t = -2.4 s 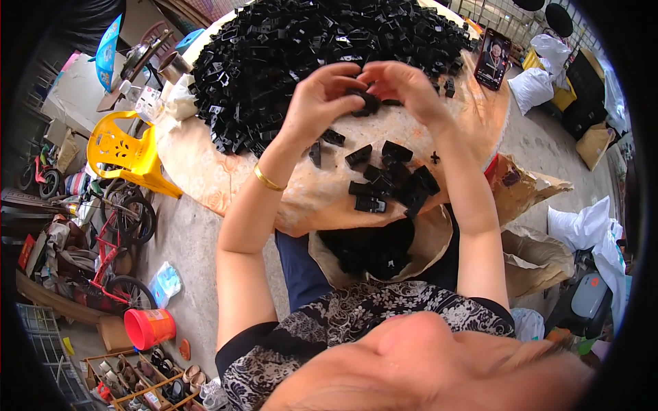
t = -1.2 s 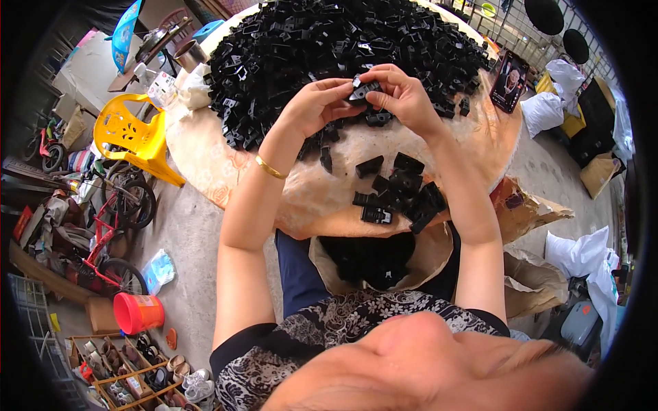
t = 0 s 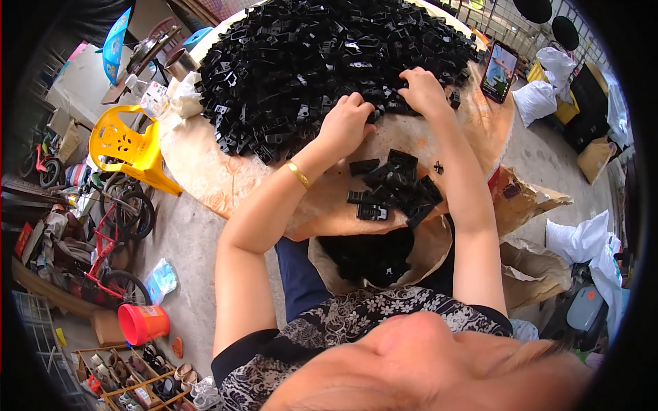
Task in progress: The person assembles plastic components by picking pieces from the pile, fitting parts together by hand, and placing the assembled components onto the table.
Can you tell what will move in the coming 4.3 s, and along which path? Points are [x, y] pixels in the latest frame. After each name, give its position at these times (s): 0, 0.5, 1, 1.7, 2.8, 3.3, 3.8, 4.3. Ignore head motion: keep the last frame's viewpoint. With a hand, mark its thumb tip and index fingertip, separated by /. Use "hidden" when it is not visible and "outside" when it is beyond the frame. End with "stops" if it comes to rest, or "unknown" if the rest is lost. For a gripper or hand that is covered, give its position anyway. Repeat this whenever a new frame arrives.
black plastic clip: hidden [356, 87] [350, 90] [354, 128] hidden hidden hidden hidden
black plastic clip: hidden hidden hidden hidden [341, 89] [349, 81] [343, 85] [355, 120]
left hand: [372, 127]/[370, 110] [359, 100]/[350, 84] [354, 105]/[346, 83] [369, 108]/[365, 90] [345, 94]/[341, 78] [343, 89]/[343, 76] [347, 94]/[346, 81] [365, 130]/[362, 115]
right hand: [404, 90]/[403, 76] [362, 95]/[360, 73] [360, 99]/[350, 77] [374, 73]/[371, 69] [350, 98]/[353, 90] [363, 83]/[365, 78] [352, 97]/[355, 82] [379, 79]/[379, 63]

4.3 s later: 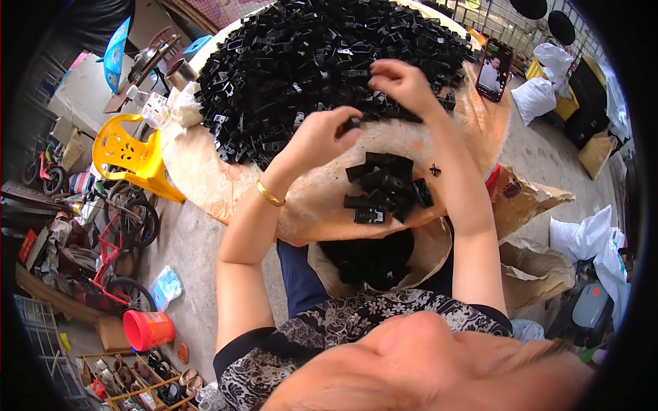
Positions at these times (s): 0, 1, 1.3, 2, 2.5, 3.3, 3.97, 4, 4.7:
black plastic clip: hidden [327, 106] [338, 95] [327, 93] [330, 97] [371, 152] stops
black plastic clip: hidden hidden hidden hidden hidden hidden [361, 84] [357, 90] [344, 93]
left hand: [359, 135]/[357, 120] [322, 86]/[325, 83] [327, 90]/[334, 81] [325, 93]/[322, 78] [334, 103]/[331, 82] [341, 125]/[349, 106] [342, 111]/[339, 96] [340, 107]/[336, 91] [335, 99]/[335, 87]
right hand: [373, 84]/[373, 68] [340, 108]/[331, 94] [355, 97]/[345, 91] [341, 102]/[334, 86] [338, 114]/[329, 91] [339, 68]/[341, 57] [368, 85]/[368, 74] [365, 86]/[363, 73] [361, 79]/[348, 76]

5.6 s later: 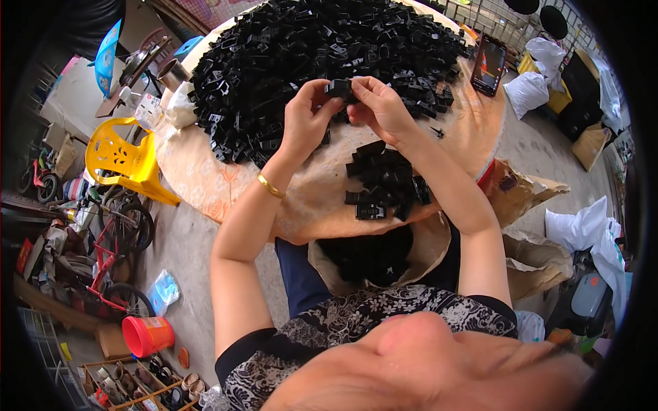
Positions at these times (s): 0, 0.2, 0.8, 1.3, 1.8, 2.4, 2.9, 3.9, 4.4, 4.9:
black plastic clip: [340, 89] [341, 90] [370, 155] hidden hidden hidden hidden hidden hidden hidden
black plastic clip: hidden hidden hidden hidden hidden hidden hidden [369, 82] [350, 90] [345, 83]
left hand: [337, 101]/[332, 85] [343, 101]/[338, 83] [378, 162]/[389, 144] [341, 121]/[356, 106] [341, 97]/[344, 88] [331, 91]/[332, 78] [389, 172]/[401, 132] [348, 99]/[348, 93] [347, 98]/[350, 87] [341, 92]/[339, 76]
right hand: [356, 80]/[347, 85] [349, 87]/[347, 81] [387, 64]/[389, 59] [377, 79]/[373, 68] [351, 92]/[347, 73] [337, 107]/[339, 84] [393, 69]/[393, 57] [373, 77]/[368, 61] [350, 96]/[347, 81] [352, 95]/[355, 85]

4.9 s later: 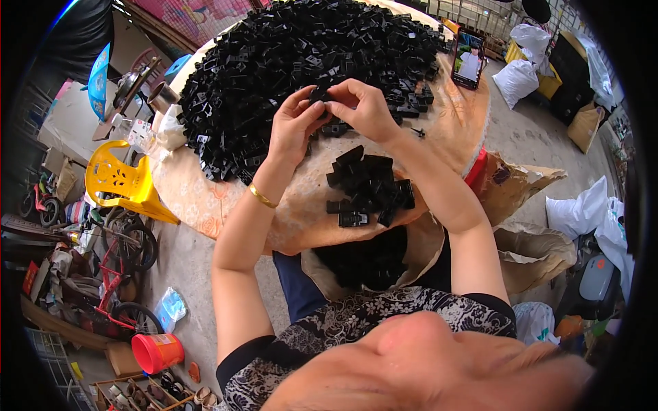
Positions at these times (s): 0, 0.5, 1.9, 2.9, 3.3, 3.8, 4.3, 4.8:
black plastic clip: hidden hidden [297, 81] [319, 93] [323, 95] [317, 98] hidden hidden
left hand: [317, 103]/[315, 88] [320, 100]/[321, 91] [301, 87]/[291, 77] [315, 97]/[311, 93] [321, 101]/[315, 87] [320, 100]/[314, 83] [360, 166]/[369, 142] [317, 110]/[303, 96]
right hand: [329, 105]/[331, 94] [324, 113]/[323, 81] [359, 92]/[348, 88] [331, 100]/[331, 90] [333, 109]/[335, 100] [324, 115]/[321, 97] [349, 130]/[347, 116] [348, 92]/[337, 76]

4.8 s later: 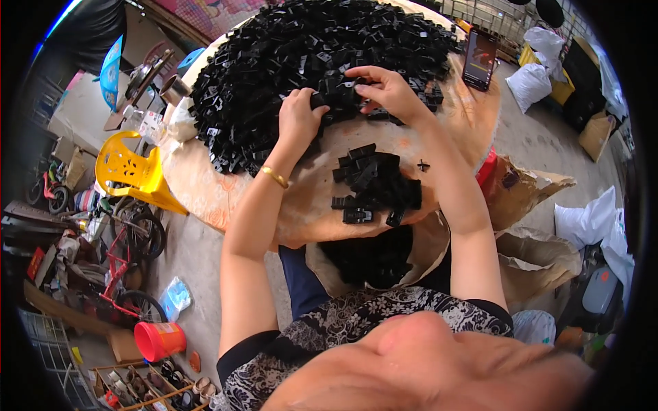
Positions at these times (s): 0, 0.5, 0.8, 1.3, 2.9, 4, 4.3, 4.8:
black plastic clip: [320, 102] [325, 97] [324, 97] [334, 107] hidden hidden hidden hidden
black plastic clip: hidden hidden hidden hidden [336, 98] [366, 148] stops
left hand: [326, 106]/[313, 92] [329, 107]/[332, 90] [323, 104]/[323, 92] [325, 100]/[327, 91] [338, 109]/[334, 97] [357, 122]/[366, 113] [342, 123]/[356, 109] [331, 104]/[327, 86]
right hand: [357, 90]/[347, 73] [336, 100]/[333, 88] [331, 104]/[333, 94] [335, 116]/[332, 101] [348, 102]/[343, 83] [361, 93]/[353, 84] [362, 84]/[358, 75] [349, 101]/[339, 94]

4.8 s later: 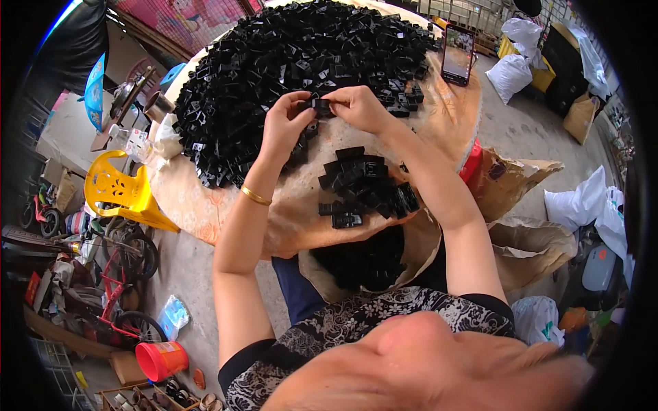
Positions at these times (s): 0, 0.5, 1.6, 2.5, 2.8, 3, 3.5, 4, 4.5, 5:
left hand: [313, 111]/[309, 93] [318, 113]/[314, 100] [345, 133]/[346, 118] [322, 115]/[318, 100] [311, 104]/[310, 95] [314, 106]/[310, 91] [313, 105]/[309, 90] [318, 101]/[313, 85] [353, 148]/[356, 135] [303, 107]/[299, 92]
right hand: [331, 107]/[321, 101] [330, 103]/[321, 97] [358, 112]/[346, 102] [323, 109]/[324, 101] [325, 107]/[325, 93] [324, 105]/[322, 89] [326, 107]/[323, 89] [335, 106]/[332, 73] [356, 123]/[350, 112] [327, 102]/[318, 84]

